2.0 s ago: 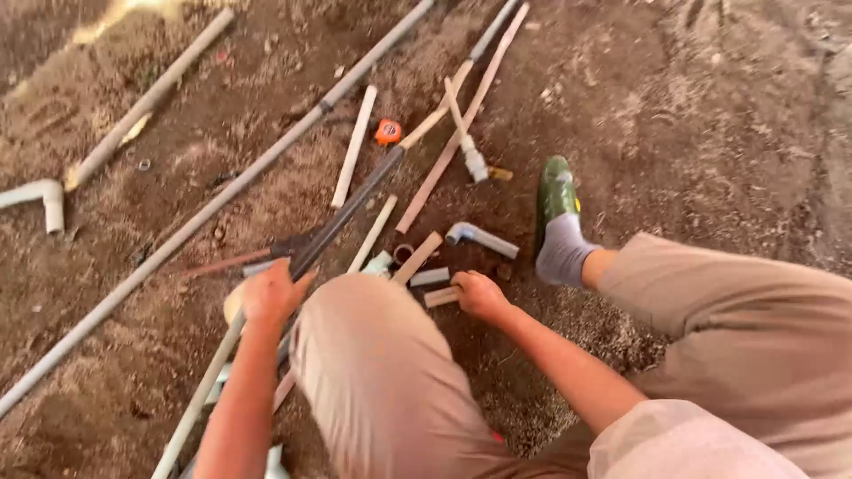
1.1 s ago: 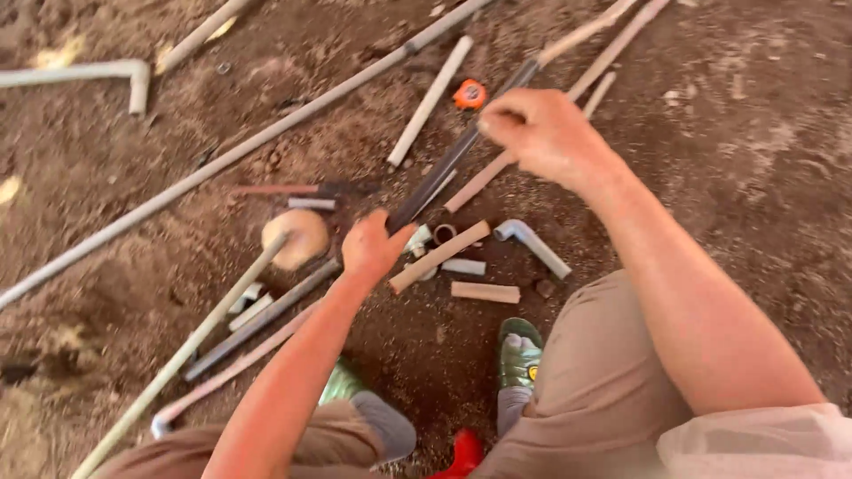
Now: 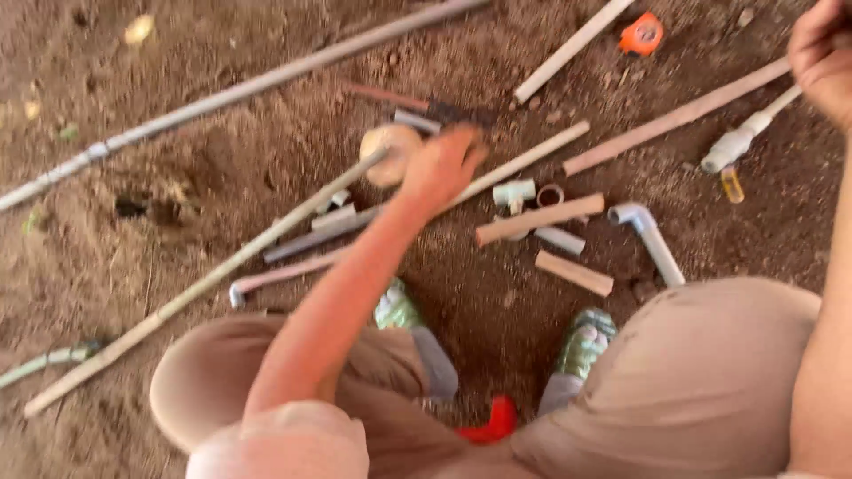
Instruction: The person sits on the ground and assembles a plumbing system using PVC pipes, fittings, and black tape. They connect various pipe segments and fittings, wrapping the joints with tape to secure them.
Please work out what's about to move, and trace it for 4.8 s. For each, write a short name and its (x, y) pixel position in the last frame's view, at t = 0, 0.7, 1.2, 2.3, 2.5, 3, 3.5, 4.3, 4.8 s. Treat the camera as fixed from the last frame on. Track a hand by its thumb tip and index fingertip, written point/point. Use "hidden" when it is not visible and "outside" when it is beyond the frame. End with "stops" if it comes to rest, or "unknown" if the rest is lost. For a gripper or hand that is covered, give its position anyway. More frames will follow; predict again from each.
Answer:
dark gray pipe with beige extension: hidden (838, 52) outside (823, 100) (793, 101) (651, 149) (657, 147) (666, 145) (676, 147)
long pink-beige pipe with elbow: (433, 210) (454, 194) (355, 197) (361, 237) (344, 244) (323, 241) (365, 227) (355, 227) (363, 219)
left hand: (475, 150)/(472, 144) (450, 205)/(444, 200) (367, 221)/(344, 214) (379, 256)/(361, 256) (354, 260)/(332, 268) (347, 254)/(326, 251) (398, 243)/(382, 234) (373, 238)/(360, 245) (379, 241)/(377, 230)

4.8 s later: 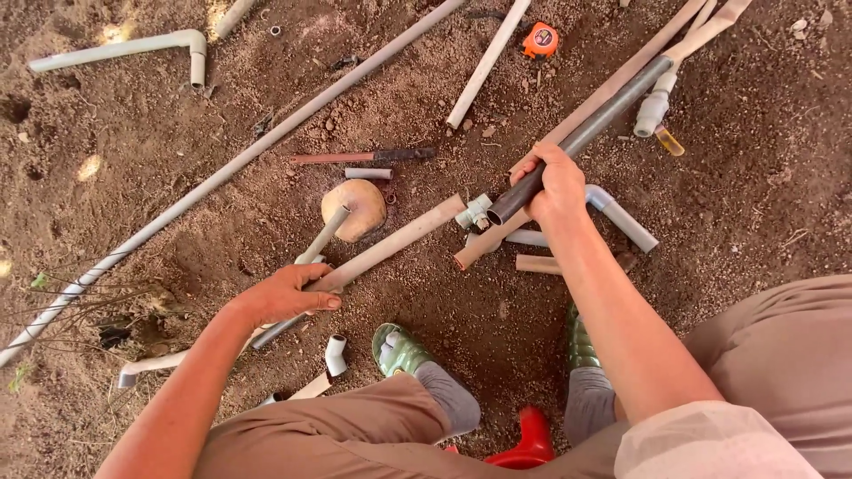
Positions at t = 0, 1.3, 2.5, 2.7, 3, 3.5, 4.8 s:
dark gray pipe with beige extension: (586, 133) (585, 130) (584, 134) (583, 135) (578, 138) (581, 136) (583, 95)
long pink-beige pipe with elbow: (313, 291) (317, 284) (305, 294) (301, 295) (303, 293) (313, 305) (371, 271)
left hand: (340, 303)/(339, 292) (360, 287)/(354, 282) (342, 299)/(335, 292) (344, 298)/(334, 290) (343, 299)/(333, 288) (349, 314)/(342, 303) (396, 278)/(382, 256)
right hand: (534, 144)/(549, 156) (536, 133)/(537, 156) (533, 139)/(532, 161) (532, 140)/(532, 161) (531, 141)/(531, 161) (529, 141)/(530, 161) (492, 167)/(495, 173)

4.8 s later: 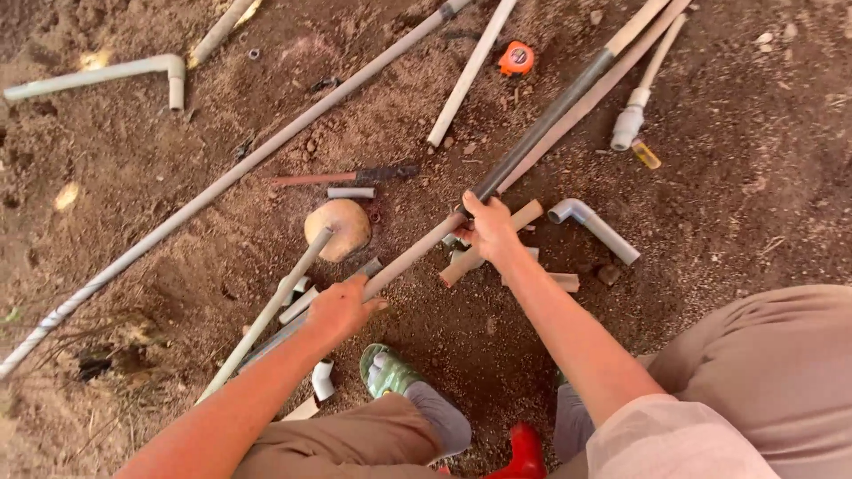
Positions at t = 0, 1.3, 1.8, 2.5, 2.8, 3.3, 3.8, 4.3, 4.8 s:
dark gray pipe with beige extension: (546, 122) (528, 54) (557, 22) (570, 54) (557, 68) (566, 52) (557, 65) (562, 69) (565, 65)
long pink-beige pipe with elbow: (353, 298) (271, 269) (331, 232) (334, 240) (360, 252) (375, 248) (380, 253) (377, 256) (377, 247)
left hand: (377, 303)/(364, 283) (275, 292)/(256, 290) (328, 231)/(317, 249) (350, 258)/(331, 241) (375, 260)/(355, 260) (395, 261)/(372, 260) (389, 265)/(369, 264) (392, 272)/(378, 273) (371, 260)/(361, 254)
right hand: (466, 191)/(471, 197) (456, 98)/(469, 105) (501, 61)/(521, 66) (454, 150)/(456, 141) (437, 158)/(435, 144) (457, 143)/(457, 117) (409, 229)/(405, 232) (400, 226)/(405, 227) (414, 221)/(405, 228)

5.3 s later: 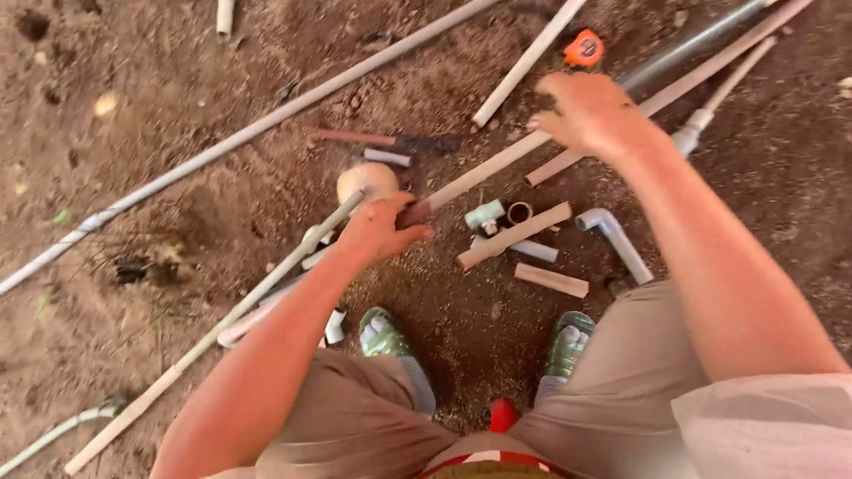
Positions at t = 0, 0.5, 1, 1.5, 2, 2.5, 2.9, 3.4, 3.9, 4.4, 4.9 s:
dark gray pipe with beige extension: (686, 51) (654, 64) (605, 96) (620, 96) stops
long pink-beige pipe with elbow: (410, 216) (406, 210) (334, 284) stops
black tape roll: (519, 213) (519, 213) (519, 213) (519, 213) (524, 209) (461, 176) (457, 209) (434, 206) stops
left hand: (422, 235)/(411, 212) (405, 226)/(399, 207) (384, 219)/(372, 193) (368, 247)/(367, 193) (363, 254)/(356, 206) (406, 228)/(397, 194) (459, 241)/(448, 216) (448, 230)/(442, 221) (452, 229)/(439, 211) (442, 223)/(431, 184) (444, 225)/(439, 179)
right hand: (534, 124)/(538, 95) (554, 106)/(556, 78) (600, 134)/(603, 117) (541, 184)/(547, 189) (522, 218)/(524, 217) (466, 169)/(459, 164) (464, 202)/(459, 195) (451, 212)/(440, 191) (453, 214)/(445, 213) (467, 214)/(459, 211) (455, 212)/(442, 210)

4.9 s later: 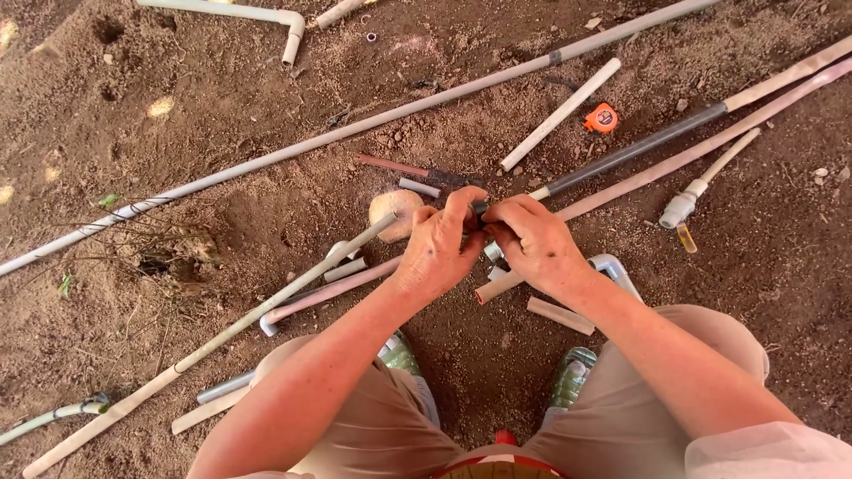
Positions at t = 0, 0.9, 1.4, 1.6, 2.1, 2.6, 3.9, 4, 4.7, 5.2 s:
dark gray pipe with beige extension: (636, 149) (636, 149) (636, 149) (636, 149) (636, 149) (630, 147) (681, 131) (689, 128) (702, 131) (692, 134)
long pink-beige pipe with elbow: (390, 266) (390, 266) (390, 266) (390, 266) (390, 266) (361, 273) (388, 236) (395, 236) (413, 233) (413, 231)
black tape roll: (475, 217) (475, 219) (477, 224) (480, 231) (456, 222) (403, 212) (437, 187) (443, 183) (463, 168) (458, 168)
left hand: (478, 234)/(481, 192) (481, 236)/(482, 195) (478, 240)/(482, 199) (484, 245)/(490, 212) (469, 226)/(473, 218) (424, 200)/(433, 192) (454, 189)/(448, 177) (470, 191)/(454, 169) (474, 194)/(455, 188) (469, 199)/(450, 190)
right hand: (493, 221)/(483, 217) (503, 217)/(492, 211) (493, 229)/(488, 225) (494, 223)/(490, 223) (485, 204)/(477, 209) (460, 230)/(465, 227) (461, 211)/(456, 168) (462, 214)/(456, 165) (477, 222)/(466, 184) (475, 218)/(461, 190)

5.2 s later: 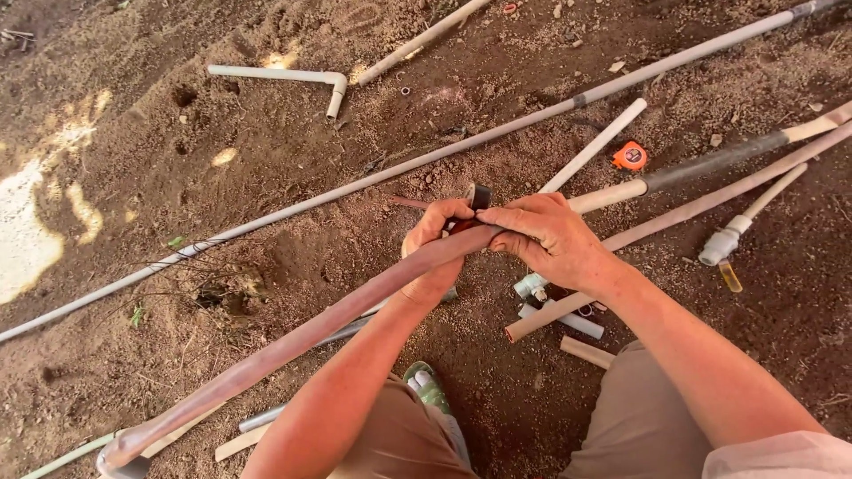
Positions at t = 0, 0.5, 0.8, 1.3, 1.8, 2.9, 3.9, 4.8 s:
black tape roll: (478, 197) (475, 203) (477, 208) (473, 204) (476, 215) (472, 215) (468, 215) (466, 255)
left hand: (489, 226)/(470, 217) (493, 228)/(477, 219) (474, 232)/(478, 221) (493, 229)/(465, 217) (487, 234)/(467, 220) (470, 231)/(453, 224) (484, 239)/(456, 222) (477, 264)/(462, 253)
right hand: (494, 243)/(480, 216) (492, 241)/(476, 222) (496, 234)/(482, 217) (485, 241)/(474, 193) (490, 239)/(473, 211) (491, 238)/(470, 211) (492, 248)/(474, 218) (473, 231)/(459, 218)

